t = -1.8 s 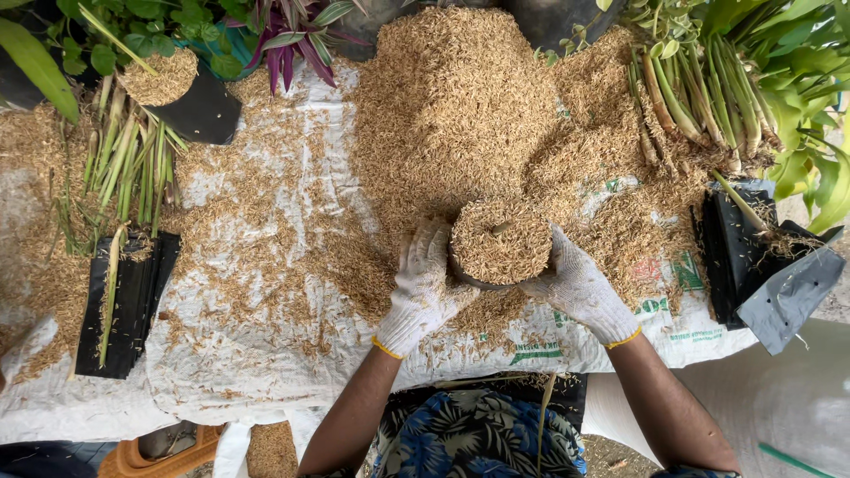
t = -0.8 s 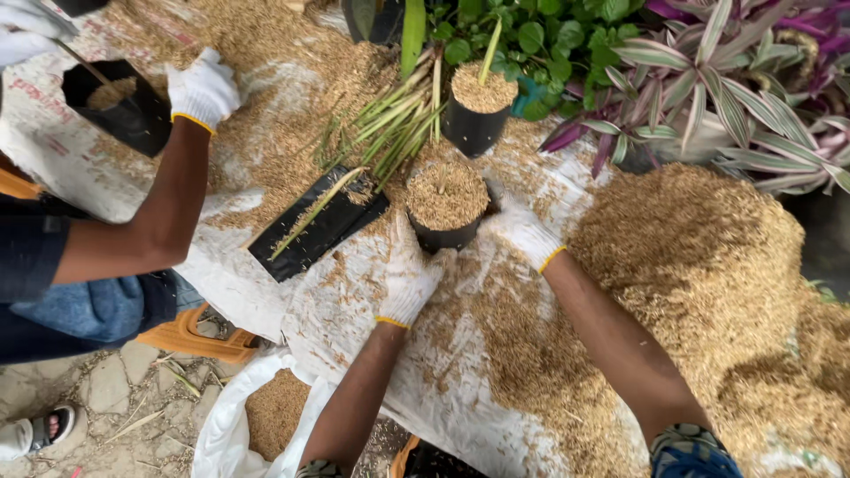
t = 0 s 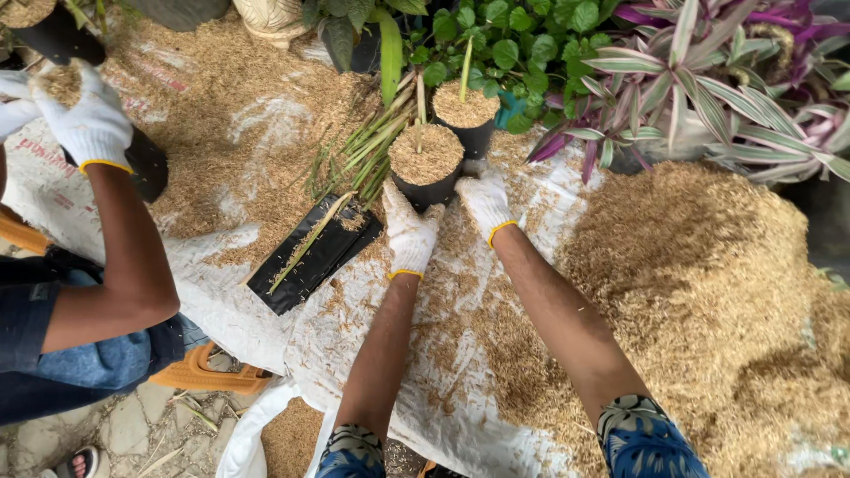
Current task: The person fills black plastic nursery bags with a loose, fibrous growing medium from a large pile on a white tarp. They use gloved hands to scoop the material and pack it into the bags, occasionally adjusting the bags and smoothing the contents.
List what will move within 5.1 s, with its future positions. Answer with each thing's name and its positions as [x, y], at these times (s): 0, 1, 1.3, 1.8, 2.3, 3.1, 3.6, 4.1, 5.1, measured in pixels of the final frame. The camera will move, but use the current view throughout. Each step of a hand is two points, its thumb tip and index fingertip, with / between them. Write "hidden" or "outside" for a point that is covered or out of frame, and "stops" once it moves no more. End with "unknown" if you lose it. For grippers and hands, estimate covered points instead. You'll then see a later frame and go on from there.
filled black nursery bag with stalk: [426, 165] [479, 185] stops
black plastic nursery bag: outside outside outside outside outside outside outside outside [754, 416]
left hand: [439, 204]/[387, 177] [585, 410]/[581, 373] [602, 430]/[625, 389] [687, 455]/[694, 402] [709, 449]/[716, 424] [686, 437]/[699, 421] [700, 451]/[712, 431] [773, 459]/[770, 408] [717, 413]/[730, 387]
right hand: [455, 181]/[458, 172] [605, 425]/[606, 403] [701, 449]/[705, 424] outside/[735, 465] outside outside outside outside outside

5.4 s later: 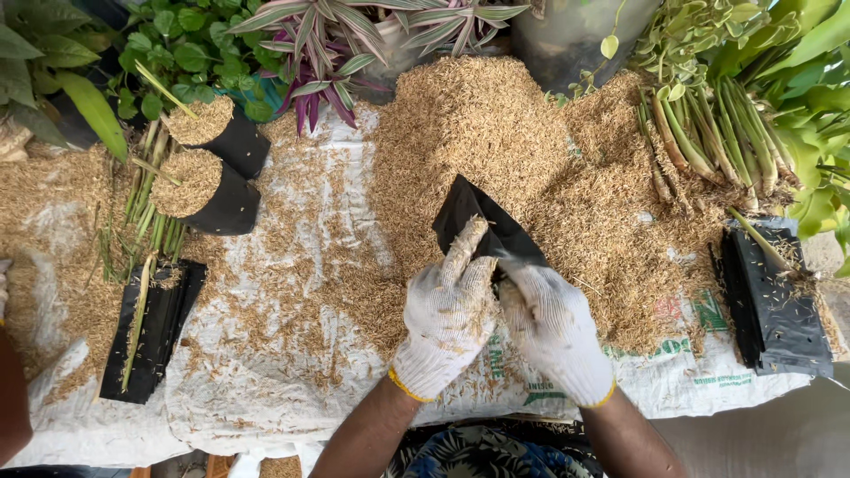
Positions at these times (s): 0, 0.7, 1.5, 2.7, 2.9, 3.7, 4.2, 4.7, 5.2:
black plastic nursery bag: [483, 228] [497, 242] [504, 327] [508, 320] [509, 318] [509, 317] [506, 318] [514, 316] [493, 329]
left hand: [472, 277]/[491, 261] [477, 320]/[505, 286] [447, 332]/[467, 283] [458, 336]/[472, 286] [458, 333]/[471, 284] [459, 336]/[472, 285] [458, 333]/[470, 285] [467, 323]/[484, 277] [486, 314]/[495, 276]
right hand: [513, 286]/[497, 260] [492, 300]/[497, 291] [579, 303]/[580, 267] [442, 219]/[444, 164] [441, 224]/[444, 165] [442, 221]/[445, 167] [476, 224]/[469, 184] [492, 268]/[509, 212] [472, 318]/[478, 271]

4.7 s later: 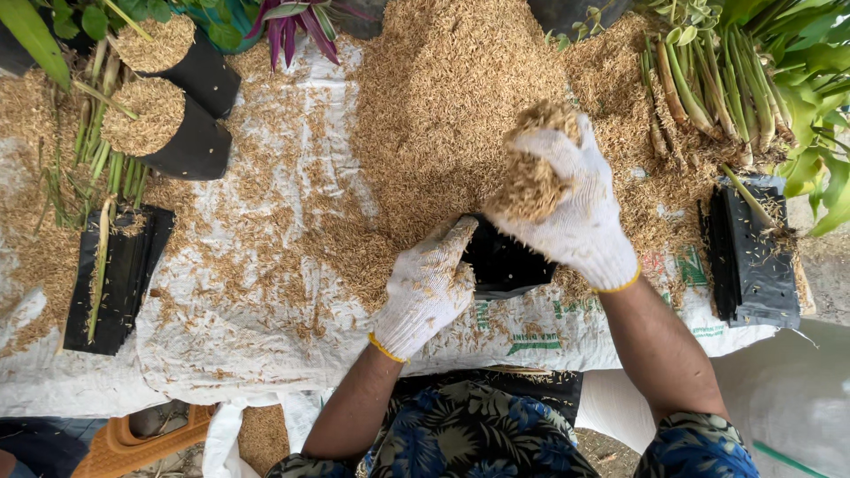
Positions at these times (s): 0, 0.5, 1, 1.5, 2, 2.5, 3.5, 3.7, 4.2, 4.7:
black plastic nursery bag: [505, 262] [483, 275] [478, 261] [489, 263] [505, 248] [499, 247] [505, 250] [505, 246] [504, 259] [493, 272]
left hand: [456, 268]/[475, 221] [476, 260]/[486, 220] [480, 248]/[488, 209] [465, 250]/[487, 208] [476, 259]/[483, 211] [468, 270]/[483, 218] [484, 249]/[486, 204] [481, 236]/[482, 198] [503, 238]/[495, 186] [513, 252]/[497, 197]
right hand: [487, 208]/[511, 143] [463, 261]/[471, 210] [467, 275]/[475, 220] [484, 276]/[473, 236] [545, 219]/[540, 191] [486, 223]/[460, 185] [507, 188]/[501, 150] [563, 140]/[559, 115] [535, 185]/[534, 150] [471, 265]/[495, 187]

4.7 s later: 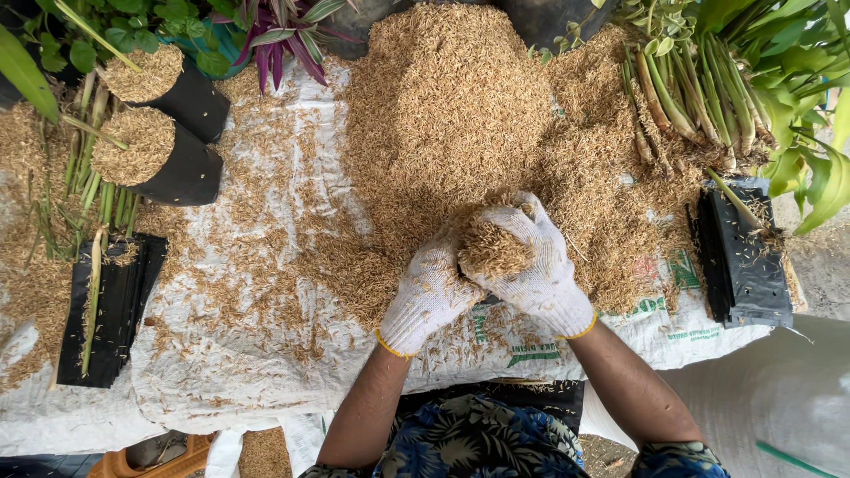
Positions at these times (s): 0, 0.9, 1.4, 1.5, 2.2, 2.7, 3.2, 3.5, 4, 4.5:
black plastic nursery bag: [489, 287] [489, 256] [494, 250] [499, 249] [494, 248] [494, 246] [482, 271] [480, 267] [485, 254] [483, 254]
left hand: [507, 266]/[489, 212] [468, 251]/[467, 216] [462, 254]/[472, 213] [461, 253]/[473, 212] [461, 245]/[466, 211] [459, 253]/[464, 215] [478, 254]/[472, 204] [469, 252]/[466, 207] [455, 257]/[460, 209] [462, 257]/[458, 215]
right hand: [466, 280]/[486, 202] [519, 241]/[503, 219] [542, 298]/[571, 233] [538, 283]/[565, 219] [532, 254]/[550, 212] [614, 186]/[605, 171] [471, 235]/[497, 181] [471, 249]/[491, 197] [494, 234]/[485, 204] [500, 257]/[492, 232]

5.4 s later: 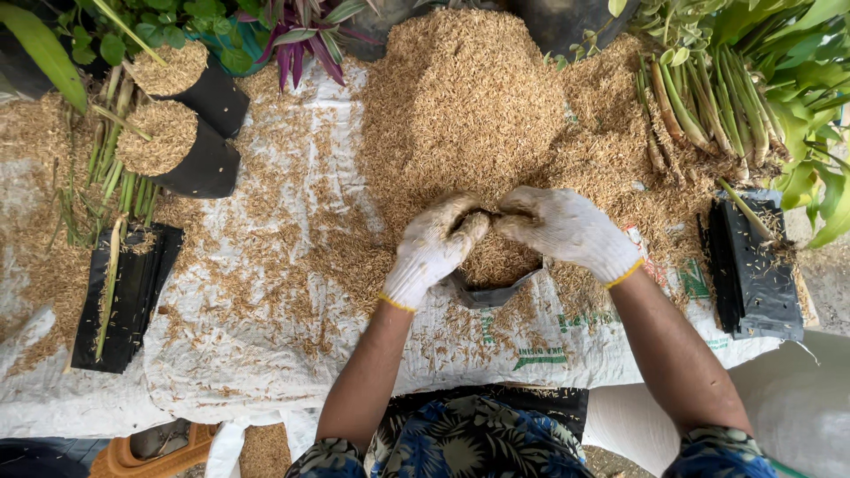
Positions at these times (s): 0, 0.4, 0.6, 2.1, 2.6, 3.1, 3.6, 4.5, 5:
left hand: [482, 224]/[471, 207] [492, 225]/[481, 215] [491, 225]/[481, 216] [495, 232]/[493, 208] [470, 234]/[460, 241] [506, 223]/[507, 210] [500, 237]/[505, 230] [492, 235]/[488, 234] [486, 219]/[480, 217]
right hand: [502, 219]/[492, 206] [492, 240]/[498, 229] [493, 235]/[505, 229] [504, 253]/[512, 241] [493, 235]/[512, 229] [511, 237]/[519, 238] [516, 235]/[497, 224] [505, 234]/[498, 227] [505, 232]/[510, 233]

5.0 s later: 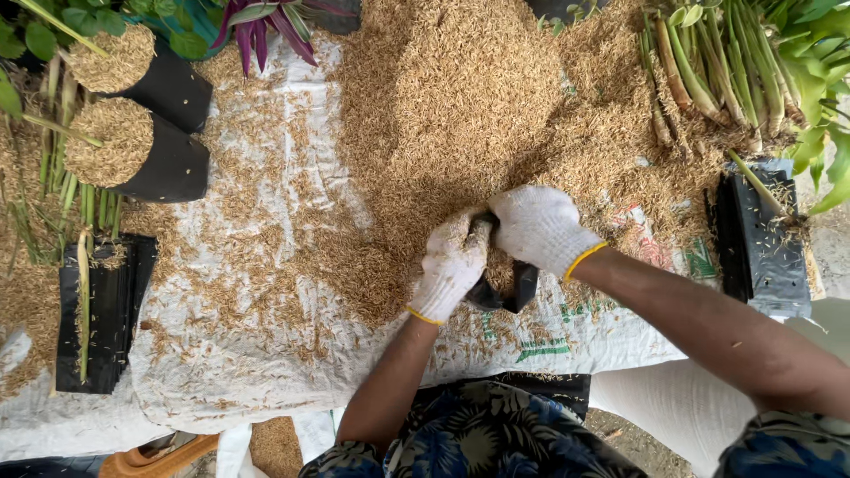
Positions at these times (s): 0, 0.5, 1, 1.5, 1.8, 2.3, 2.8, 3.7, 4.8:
left hand: [480, 214]/[474, 211] [493, 236]/[492, 218] [476, 229]/[483, 221] [508, 227]/[510, 207] [484, 219]/[488, 212] [493, 226]/[491, 202] [481, 222]/[479, 211] [480, 228]/[478, 214] [490, 239]/[488, 219]
right hand: [502, 231]/[508, 231] [498, 245]/[489, 215] [500, 230]/[497, 222] [513, 254]/[510, 225] [491, 225]/[497, 223] [503, 232]/[506, 225] [501, 221]/[494, 216] [496, 227]/[498, 221] [493, 237]/[497, 229]

